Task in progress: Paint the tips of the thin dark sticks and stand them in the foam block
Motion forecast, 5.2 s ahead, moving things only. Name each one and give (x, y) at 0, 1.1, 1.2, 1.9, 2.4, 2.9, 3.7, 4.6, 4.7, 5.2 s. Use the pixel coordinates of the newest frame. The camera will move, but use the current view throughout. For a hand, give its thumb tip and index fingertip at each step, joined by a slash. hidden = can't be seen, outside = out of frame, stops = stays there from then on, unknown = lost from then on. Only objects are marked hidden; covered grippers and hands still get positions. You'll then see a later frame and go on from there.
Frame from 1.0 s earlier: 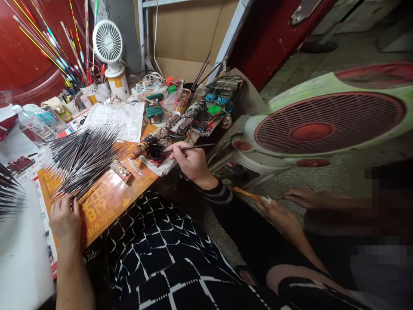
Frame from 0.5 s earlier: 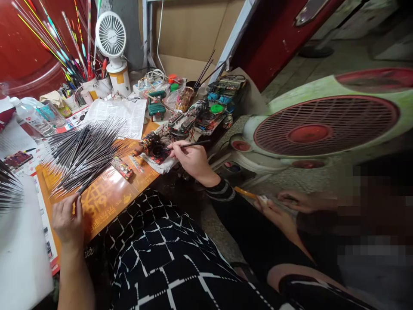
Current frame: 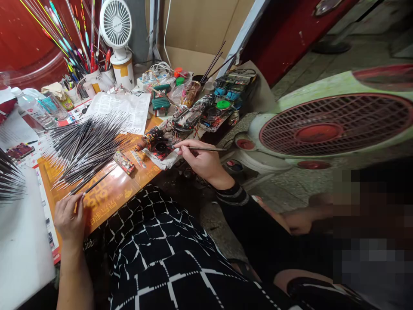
thin paintbrush: (197, 149) (206, 161) (204, 169) (161, 183) (175, 181) (173, 153) (168, 147) (240, 105) (234, 104) (223, 106)
small black paint cup: (161, 146) (161, 146) (161, 146) (161, 146) (161, 146) (161, 146) (161, 146) (231, 102) (227, 99) (218, 101)
right hand: (182, 147)/(175, 149) (192, 155)/(180, 154) (188, 161)/(177, 158) (156, 183)/(148, 177) (165, 174)/(163, 165) (159, 157)/(174, 139) (159, 151)/(171, 131) (225, 107)/(257, 78) (222, 103)/(250, 76) (214, 109)/(234, 84)

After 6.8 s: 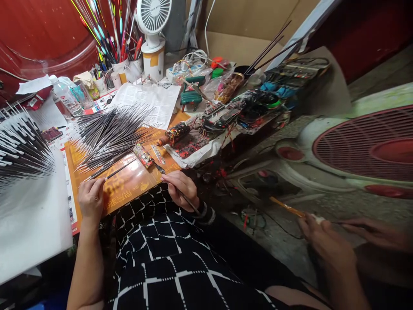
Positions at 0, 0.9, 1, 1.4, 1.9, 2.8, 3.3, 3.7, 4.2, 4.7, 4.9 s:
thin paintbrush: (177, 189) (160, 189) (160, 189) (158, 188) (159, 187) (158, 187) (145, 200) (131, 204) (130, 205) (131, 205) (132, 207)
right hand: (211, 201)/(184, 191) (153, 184)/(147, 177) (153, 184)/(147, 177) (152, 184)/(146, 177) (153, 183)/(147, 174) (152, 184)/(145, 177) (142, 199)/(135, 193) (130, 206)/(120, 201) (129, 204)/(118, 200) (130, 206)/(119, 200) (132, 208)/(121, 204)

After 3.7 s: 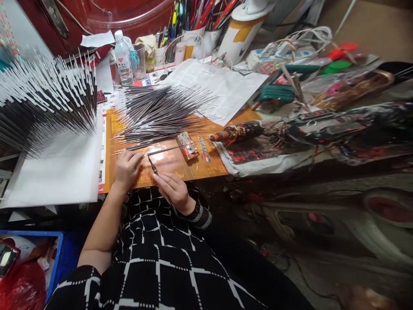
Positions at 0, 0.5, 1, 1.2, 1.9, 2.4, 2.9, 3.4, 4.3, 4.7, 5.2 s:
thin paintbrush: (163, 183) (162, 183) (162, 184) (163, 186) (167, 198) (165, 199) (168, 188) (206, 185) (210, 170) (213, 149) (208, 150)
thin dark stick: (160, 152) (160, 151) (160, 151) (159, 151) (4, 109) (21, 105) hidden hidden hidden hidden hidden
thin dark stick: hidden hidden hidden hidden hidden hidden (135, 148) (140, 144) (146, 144) (164, 145) (163, 144)
left hand: (143, 157)/(145, 157) (143, 158)/(145, 157) (142, 157)/(145, 157) (141, 158)/(144, 158) (2, 103)/outside (26, 99)/(25, 105) (105, 156)/(110, 150) (120, 151)/(122, 152) (127, 155)/(127, 154) (147, 151)/(148, 150) (140, 153)/(141, 147)
right hand: (159, 185)/(155, 176) (159, 183)/(153, 174) (159, 184)/(153, 175) (160, 187)/(155, 179) (160, 191)/(155, 189) (160, 191)/(154, 188) (163, 186)/(158, 178) (196, 181)/(197, 171) outside/(397, 268) (315, 211)/(276, 185) (205, 149)/(207, 129)

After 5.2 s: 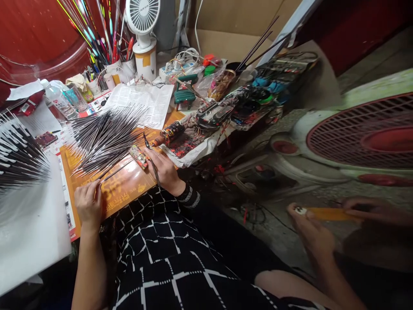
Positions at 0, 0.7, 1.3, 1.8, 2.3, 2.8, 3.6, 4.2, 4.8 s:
thin paintbrush: (153, 164) (133, 205) (127, 208) (127, 207) (131, 209) (154, 188) (154, 187) (156, 192) (158, 203)
thin dark stick: (116, 171) (118, 176) (117, 178) (117, 178) (117, 177) (118, 174) (118, 173) (113, 178) outside
left hand: (101, 186)/(101, 180) (104, 188)/(107, 185) (105, 188)/(108, 186) (105, 188)/(108, 186) (105, 188)/(107, 186) (104, 186)/(105, 184) (104, 186)/(105, 184) (100, 190)/(103, 188) outside
right hand: (150, 163)/(144, 148) (134, 206)/(124, 201) (127, 209)/(116, 204) (128, 209)/(116, 204) (132, 209)/(120, 205) (148, 188)/(142, 181) (148, 186)/(140, 178) (151, 190)/(143, 184) (148, 194)/(140, 192)

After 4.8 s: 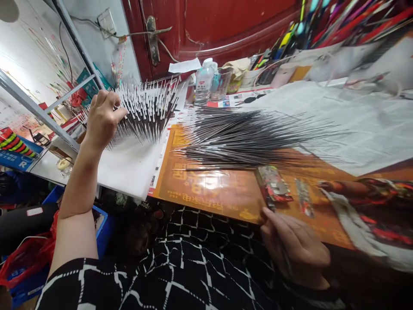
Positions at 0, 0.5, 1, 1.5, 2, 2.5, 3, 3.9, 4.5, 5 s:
thin paintbrush: (281, 239) (277, 240) (279, 235) (281, 238) (282, 243) (281, 232) (289, 226) (321, 192) (328, 213) (226, 206)
thin dark stick: (216, 170) (216, 170) (216, 170) (216, 170) (216, 170) (216, 170) (213, 162) (229, 166) (232, 169) (231, 173)
left hand: (123, 108)/(120, 107) (123, 103)/(125, 102) (124, 150)/(124, 138) (144, 193)/(146, 171) (153, 187)/(151, 169) (186, 182)/(189, 179) (190, 164)/(190, 164) (211, 167)/(215, 162) (208, 169)/(209, 168) (207, 171)/(208, 172)
right hand: (264, 216)/(263, 207) (261, 219)/(261, 208) (262, 218)/(266, 208) (262, 216)/(258, 211) (261, 222)/(265, 213) (266, 218)/(266, 207) (276, 217)/(277, 202) (307, 191)/(324, 167) (305, 205)/(319, 184) (219, 208)/(219, 194)

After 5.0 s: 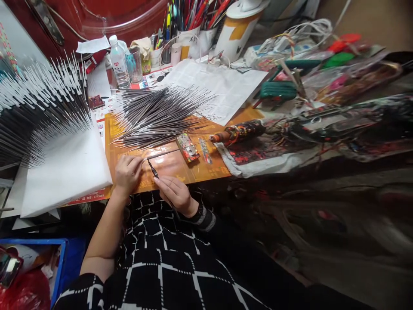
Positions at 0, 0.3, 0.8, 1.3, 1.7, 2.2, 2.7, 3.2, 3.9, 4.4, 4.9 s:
thin paintbrush: (163, 187) (162, 187) (161, 186) (162, 186) (163, 187) (163, 187) (178, 189) (201, 183) stops
right hand: (160, 190)/(154, 181) (159, 189)/(153, 179) (159, 189)/(153, 179) (159, 189)/(153, 180) (161, 189)/(154, 180) (160, 189)/(153, 179) (173, 188)/(169, 180) (191, 177)/(188, 167) stops

